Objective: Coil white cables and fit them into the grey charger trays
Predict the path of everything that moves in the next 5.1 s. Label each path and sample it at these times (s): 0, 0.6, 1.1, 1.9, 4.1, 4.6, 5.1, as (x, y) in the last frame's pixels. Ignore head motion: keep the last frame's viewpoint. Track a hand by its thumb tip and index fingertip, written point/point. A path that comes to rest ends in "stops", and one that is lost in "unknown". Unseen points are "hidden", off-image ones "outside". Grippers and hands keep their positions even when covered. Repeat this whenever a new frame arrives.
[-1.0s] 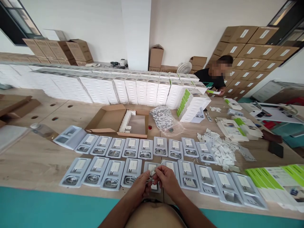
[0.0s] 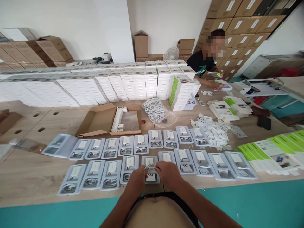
coiled white cable: (150, 168) (148, 171) (162, 180) (173, 170) hidden hidden (167, 173)
left hand: (147, 169)/(149, 174) (147, 171)/(149, 178) (158, 180)/(160, 179) (168, 172)/(168, 173) unknown
right hand: (156, 167)/(157, 170) (152, 167)/(152, 170) (169, 177)/(167, 175) (186, 166)/(185, 166) unknown

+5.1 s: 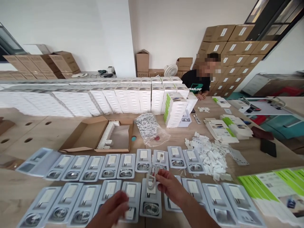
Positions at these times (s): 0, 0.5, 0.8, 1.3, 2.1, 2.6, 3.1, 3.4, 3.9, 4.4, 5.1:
coiled white cable: (152, 178) (141, 195) (141, 202) (133, 208) (133, 200) (138, 194) (135, 196) (136, 198) (135, 195) (143, 214) (175, 202)
left hand: (133, 201)/(135, 201) (137, 204)/(139, 210) (133, 196)/(132, 214) (132, 214)/(134, 201) unknown
right hand: (156, 175)/(155, 177) (150, 192)/(149, 192) (154, 189)/(154, 189) (149, 208)/(150, 204) (140, 192)/(141, 195) (141, 193)/(141, 196) (145, 193)/(141, 191) (145, 195)/(144, 198) (140, 190)/(141, 193) (148, 216)/(147, 210) (180, 208)/(176, 206)

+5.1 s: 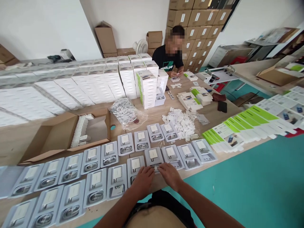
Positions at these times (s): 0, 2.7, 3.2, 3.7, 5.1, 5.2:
coiled white cable: hidden hidden (167, 162) (160, 160) (157, 160) (157, 161)
right hand: (161, 171)/(158, 171) (91, 167)/(86, 163) (168, 152)/(166, 155) (169, 153)/(168, 155) (164, 156)/(161, 157) (164, 156)/(161, 157)

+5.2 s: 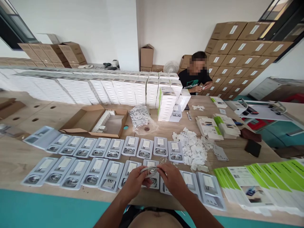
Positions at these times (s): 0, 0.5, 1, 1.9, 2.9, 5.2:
coiled white cable: (151, 170) (152, 170) (151, 170) (168, 187) (168, 187) (170, 185)
left hand: (151, 170)/(153, 172) (150, 170)/(153, 170) (152, 170)/(154, 169) (159, 189)/(166, 181) (164, 189)/(166, 188) (160, 162)/(157, 172)
right hand: (159, 169)/(156, 169) (158, 164)/(158, 169) (158, 169)/(157, 164) (179, 187)/(176, 188) (175, 191)/(175, 193) (173, 167)/(171, 168)

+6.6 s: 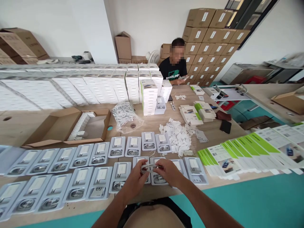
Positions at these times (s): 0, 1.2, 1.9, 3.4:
coiled white cable: (149, 167) (154, 173) (156, 175) (182, 180)
left hand: (149, 171)/(149, 165) (151, 171)/(152, 179) (159, 177)/(155, 180) (178, 174)/(179, 177)
right hand: (155, 168)/(156, 169) (158, 166)/(157, 171) (162, 175)/(160, 176) (186, 183)/(183, 183)

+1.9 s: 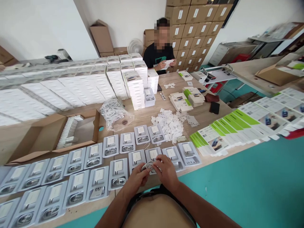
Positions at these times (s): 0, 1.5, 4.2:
coiled white cable: (149, 167) (176, 165) hidden
left hand: (151, 168)/(149, 171) (172, 161)/(174, 163) (90, 209)/(96, 206)
right hand: (155, 165)/(154, 166) (180, 167)/(178, 168) (122, 152)/(123, 148)

